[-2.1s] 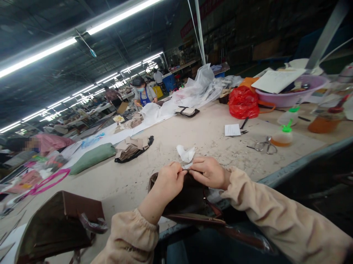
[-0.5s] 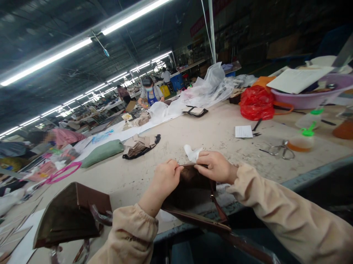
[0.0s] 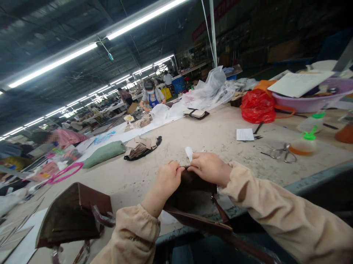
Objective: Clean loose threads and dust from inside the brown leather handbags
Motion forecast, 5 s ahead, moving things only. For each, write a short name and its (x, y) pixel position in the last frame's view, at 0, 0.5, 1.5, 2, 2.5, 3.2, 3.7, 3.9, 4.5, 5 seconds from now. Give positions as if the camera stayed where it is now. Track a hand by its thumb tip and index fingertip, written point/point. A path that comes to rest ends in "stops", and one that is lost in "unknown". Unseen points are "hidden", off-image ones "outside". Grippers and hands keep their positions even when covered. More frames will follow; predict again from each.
brown leather handbag: (194, 199) (194, 199) (197, 202) (197, 201) (199, 202) (199, 202) (197, 202) (200, 202) (202, 208) (203, 207)
left hand: (181, 167)/(179, 173) (180, 174)/(178, 176) (185, 170)/(183, 172) (179, 184)/(175, 168) (182, 174)/(182, 170) (181, 167)/(179, 172) (181, 172)/(177, 166) (182, 183)/(172, 171) (175, 181)/(172, 187) (182, 183)/(181, 181)
right hand: (189, 168)/(195, 170) (190, 166)/(196, 167) (193, 172)/(202, 171) (192, 168)/(198, 169) (192, 168)/(198, 169) (192, 169)/(199, 170) (186, 167)/(191, 169) (186, 167)/(191, 169) (192, 173)/(199, 176) (195, 170)/(200, 172)

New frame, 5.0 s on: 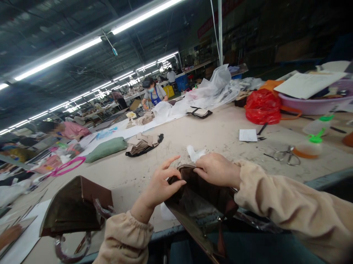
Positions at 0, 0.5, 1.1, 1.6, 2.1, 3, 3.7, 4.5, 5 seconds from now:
brown leather handbag: (204, 205) (205, 205) (204, 205) (204, 206) (205, 201) (212, 218) (212, 218) (213, 213) (213, 213)
left hand: (183, 180)/(182, 179) (189, 174)/(186, 168) (186, 168)/(183, 171) (185, 166)/(183, 170) (185, 179)/(179, 163) (192, 173)/(189, 176) (191, 171)/(188, 174) (192, 172)/(193, 173) (190, 172)/(192, 173)
right hand: (196, 168)/(202, 171) (196, 169)/(201, 172) (195, 169)/(203, 172) (191, 172)/(201, 173) (190, 165)/(196, 170) (202, 174)/(210, 180) (198, 170)/(204, 175) (197, 172)/(200, 172) (197, 166)/(198, 170)

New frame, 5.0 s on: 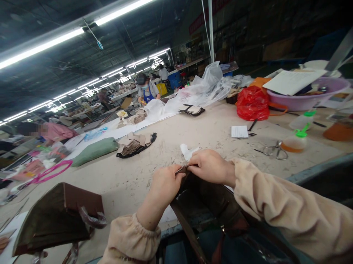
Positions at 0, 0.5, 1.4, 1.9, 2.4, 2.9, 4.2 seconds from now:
left hand: (182, 173)/(185, 173) (182, 174)/(182, 168) (180, 180)/(179, 172) (178, 179)/(175, 179) (176, 176)/(178, 177) (173, 175)/(175, 177) (175, 176)/(170, 171)
right hand: (190, 166)/(191, 170) (188, 171)/(190, 170) (190, 167)/(193, 171) (190, 166)/(194, 171) (189, 167)/(194, 171) (185, 173)/(184, 167) (182, 170)/(184, 171)

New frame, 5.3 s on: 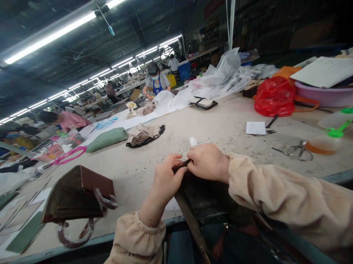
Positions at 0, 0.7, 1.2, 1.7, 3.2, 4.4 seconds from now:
left hand: (186, 169)/(182, 158) (178, 169)/(179, 172) (178, 171)/(178, 170) (174, 178)/(168, 189) (177, 170)/(178, 175) (187, 167)/(184, 171)

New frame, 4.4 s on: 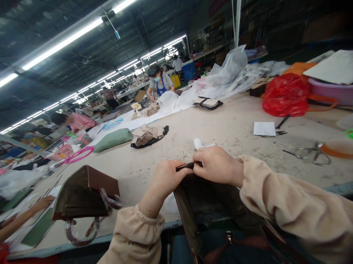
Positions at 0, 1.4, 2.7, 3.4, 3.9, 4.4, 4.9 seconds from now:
brown leather handbag: (215, 214) (216, 211) (217, 210) (217, 210) (217, 212) (215, 211) (223, 209)
left hand: (191, 170)/(188, 173) (190, 166)/(185, 175) (190, 167)/(189, 174) (184, 168)/(181, 177) (167, 156)/(179, 163) (178, 170)/(179, 174) (197, 168)/(196, 175)
right hand: (197, 163)/(200, 166) (197, 167)/(193, 166) (195, 163)/(200, 165) (196, 162)/(201, 165) (195, 162)/(201, 164) (195, 164)/(200, 165) (202, 169)/(193, 148)

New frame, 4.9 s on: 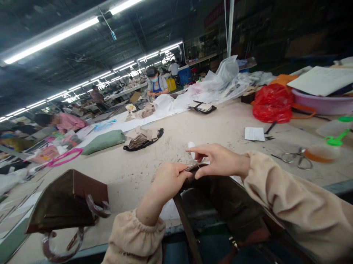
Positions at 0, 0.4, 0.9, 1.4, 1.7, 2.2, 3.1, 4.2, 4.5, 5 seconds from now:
brown leather handbag: (216, 216) (207, 214) (209, 211) (212, 215) (211, 216) (212, 214) (216, 217) (215, 215) (211, 216) (215, 213)
small white cloth: (192, 149) (192, 149) (198, 144) (179, 161) (174, 163) (174, 163) (173, 163) hidden (170, 161) (177, 165)
left hand: (191, 173)/(190, 180) (183, 169)/(179, 180) (185, 168)/(181, 178) (185, 168)/(183, 178) (186, 167)/(182, 177) (185, 167)/(182, 177) (184, 167)/(185, 174) (187, 167)/(191, 169) (194, 175)/(196, 168) (194, 165)/(193, 170)
right hand: (196, 174)/(187, 152) (206, 149)/(204, 143) (204, 149)/(205, 154) (196, 164)/(200, 169) (194, 165)/(194, 168) (198, 158)/(202, 165) (193, 164)/(194, 168) (204, 164)/(192, 165) (195, 168)/(196, 171) (201, 161)/(204, 166)

